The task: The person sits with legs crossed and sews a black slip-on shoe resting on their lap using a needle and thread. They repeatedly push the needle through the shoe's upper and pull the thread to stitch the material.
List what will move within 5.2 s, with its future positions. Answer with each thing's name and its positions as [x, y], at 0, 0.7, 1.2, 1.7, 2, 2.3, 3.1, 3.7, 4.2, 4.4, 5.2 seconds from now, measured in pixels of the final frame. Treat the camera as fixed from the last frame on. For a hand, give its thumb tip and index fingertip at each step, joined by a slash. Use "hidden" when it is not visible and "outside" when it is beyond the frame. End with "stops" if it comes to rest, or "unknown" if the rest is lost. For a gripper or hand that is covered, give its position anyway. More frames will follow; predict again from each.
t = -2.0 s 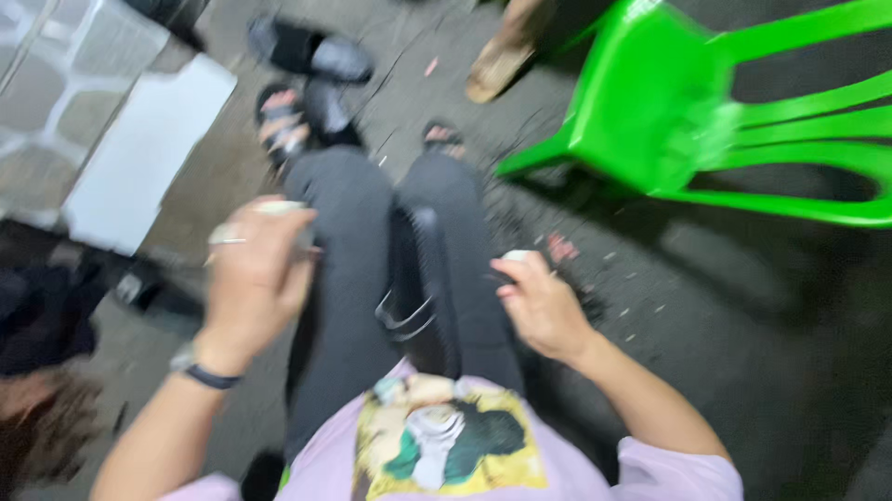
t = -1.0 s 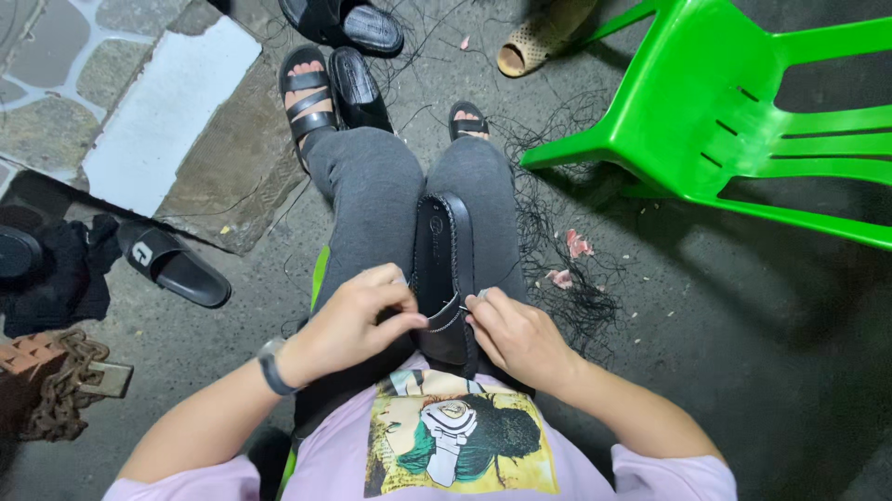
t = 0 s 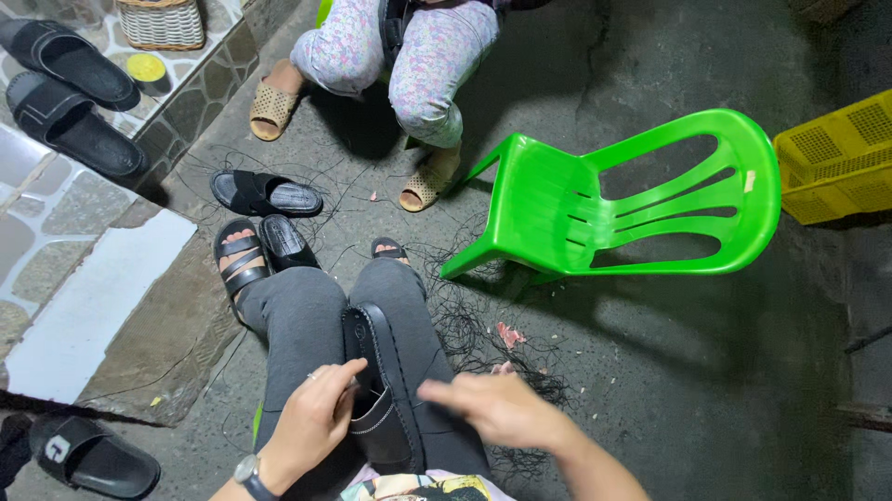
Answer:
black slip-on shoe with white stitching: [381, 390] [378, 385] [373, 384] [363, 384] [372, 384] [376, 381] [376, 381] [376, 381] [375, 382] [382, 380] [420, 357]
sewing needle with handle: [436, 393] [492, 375] [421, 402] [652, 355] [412, 387] hidden hidden [419, 416] [406, 399] [406, 397] [448, 393]
black sewing thread: hidden [437, 368] [415, 398] [417, 404] [418, 404] [421, 395] [431, 402] [409, 407] [298, 381] stops
left hand: [353, 394]/[365, 367] [354, 379]/[357, 359] [357, 379]/[361, 363] [231, 378]/[240, 352] [345, 405]/[329, 426] [355, 397]/[371, 413] [343, 393]/[356, 415] [341, 367]/[354, 384] [378, 439]/[366, 369] [400, 448]/[385, 372] [412, 409]/[408, 370]
right hand: [466, 414]/[419, 400] [474, 385]/[468, 357] [423, 398]/[410, 388] [604, 338]/[613, 333] [417, 400]/[398, 374] [453, 364]/[447, 359] [521, 363]/[512, 336] [418, 392]/[386, 385] [437, 401]/[408, 393] [434, 398]/[406, 392] [453, 399]/[442, 383]

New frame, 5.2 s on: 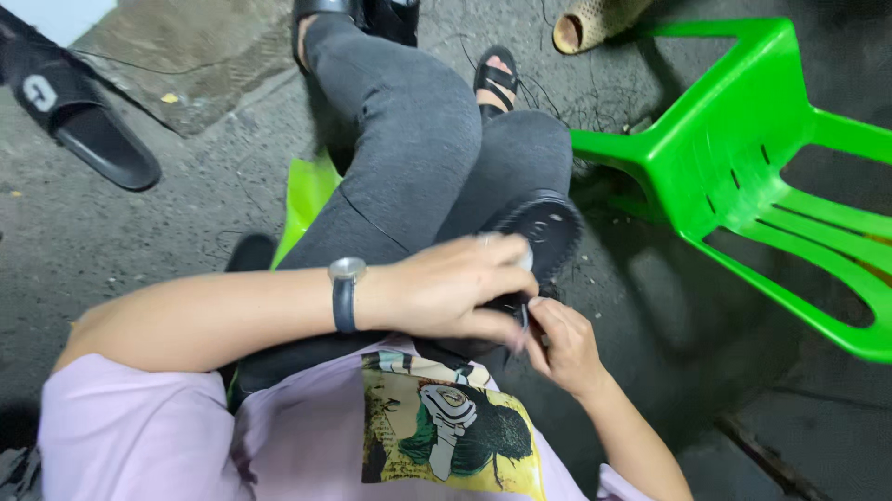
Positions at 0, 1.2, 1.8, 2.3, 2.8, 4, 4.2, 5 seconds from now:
black slip-on shoe with white stitching: [523, 264] [477, 269] [464, 271] stops
sewing needle with handle: [525, 313] [484, 301] [470, 342] hidden hidden [470, 279] [470, 291] [507, 300]
black sewing thread: [374, 227] [385, 237] [507, 317] [504, 348] [496, 327] [396, 220] [446, 288] [497, 287]
left hand: [513, 345]/[521, 290] [461, 312]/[475, 287] [435, 281]/[463, 270] [403, 268]/[413, 269] [444, 282]/[424, 270] [475, 331]/[486, 257] [455, 332]/[442, 287] [440, 285]/[444, 258]
right hand: [524, 319]/[526, 302] [511, 322]/[502, 298] [485, 357]/[467, 348] [562, 352]/[558, 348] [500, 321]/[509, 277] [482, 303]/[477, 283] [481, 308]/[480, 290] [521, 321]/[504, 293]

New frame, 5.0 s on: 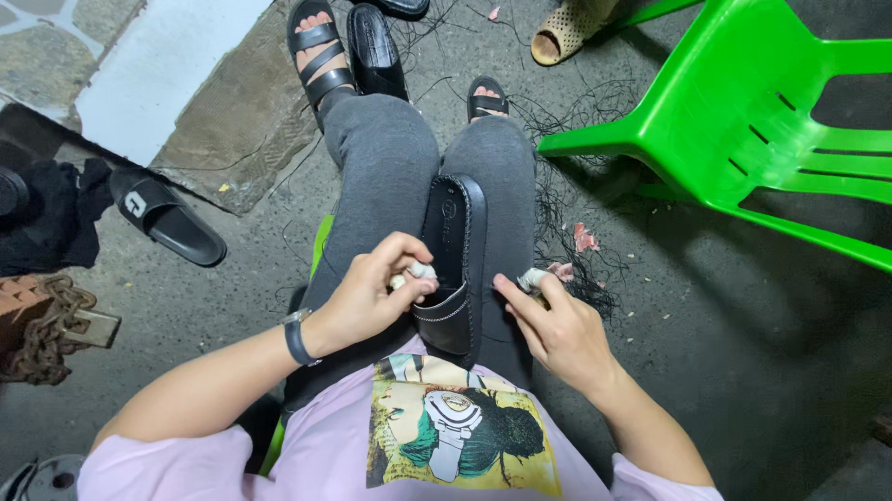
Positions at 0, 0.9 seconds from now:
sewing needle with handle: [498, 289] [457, 285]
black sewing thread: [484, 278] [440, 282]
right hand: [516, 308]/[492, 283] [470, 300]/[469, 287]

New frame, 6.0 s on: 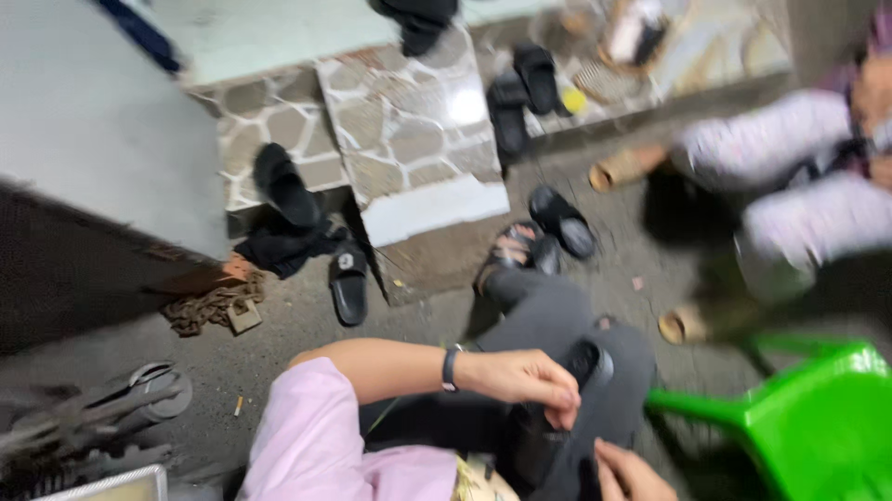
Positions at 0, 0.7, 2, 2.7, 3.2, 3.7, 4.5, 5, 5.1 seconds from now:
sewing needle with handle: hidden hidden [570, 426] [584, 455] [590, 457] [589, 459] [605, 491] outside outside
black sewing thread: hidden [546, 405] [508, 353] [509, 346] [498, 349] [496, 355] [498, 361] [597, 472] [597, 477]
left hand: [574, 403]/[570, 422] [548, 374]/[539, 403] [538, 462]/[562, 408] [564, 460]/[568, 421] [571, 428]/[579, 426] [567, 440]/[579, 430] [585, 444]/[589, 447] stops
right hand: [599, 459]/[593, 447] [571, 456]/[586, 413] [597, 453]/[575, 422] [587, 474]/[590, 451] [591, 472]/[599, 448] outside/[599, 460] [600, 486]/[599, 483] outside outside

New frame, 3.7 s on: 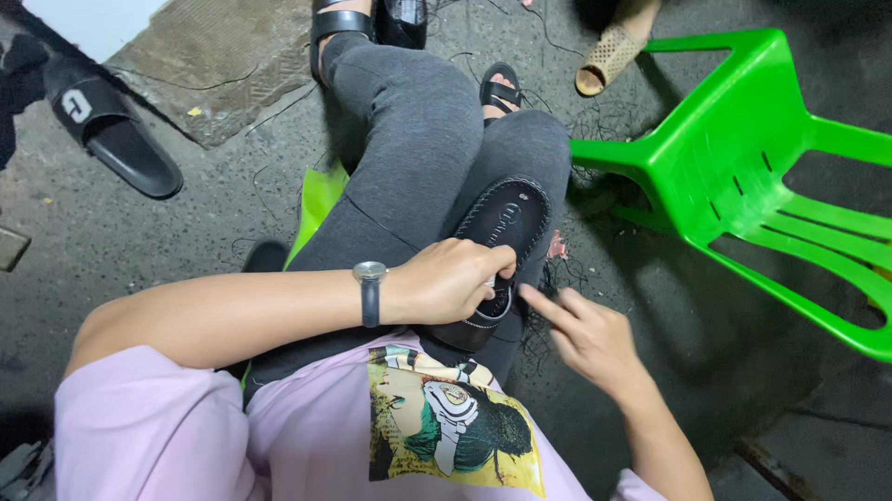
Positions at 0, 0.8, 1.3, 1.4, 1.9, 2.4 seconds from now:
sewing needle with handle: [513, 288] [533, 314] [652, 391] [657, 394] [672, 362] hidden
black sewing thread: [376, 225] [383, 227] [529, 323] [529, 325] [519, 305] [540, 283]
left hand: [490, 293]/[501, 277] [509, 284]/[514, 288] [523, 282]/[518, 291] [516, 279]/[516, 285] [465, 272]/[458, 286] [422, 220]/[456, 203]
right hand: [556, 320]/[524, 289] [528, 311]/[526, 308] [603, 377]/[597, 370] [609, 385]/[603, 377] [643, 342]/[642, 338] [611, 305]/[608, 287]

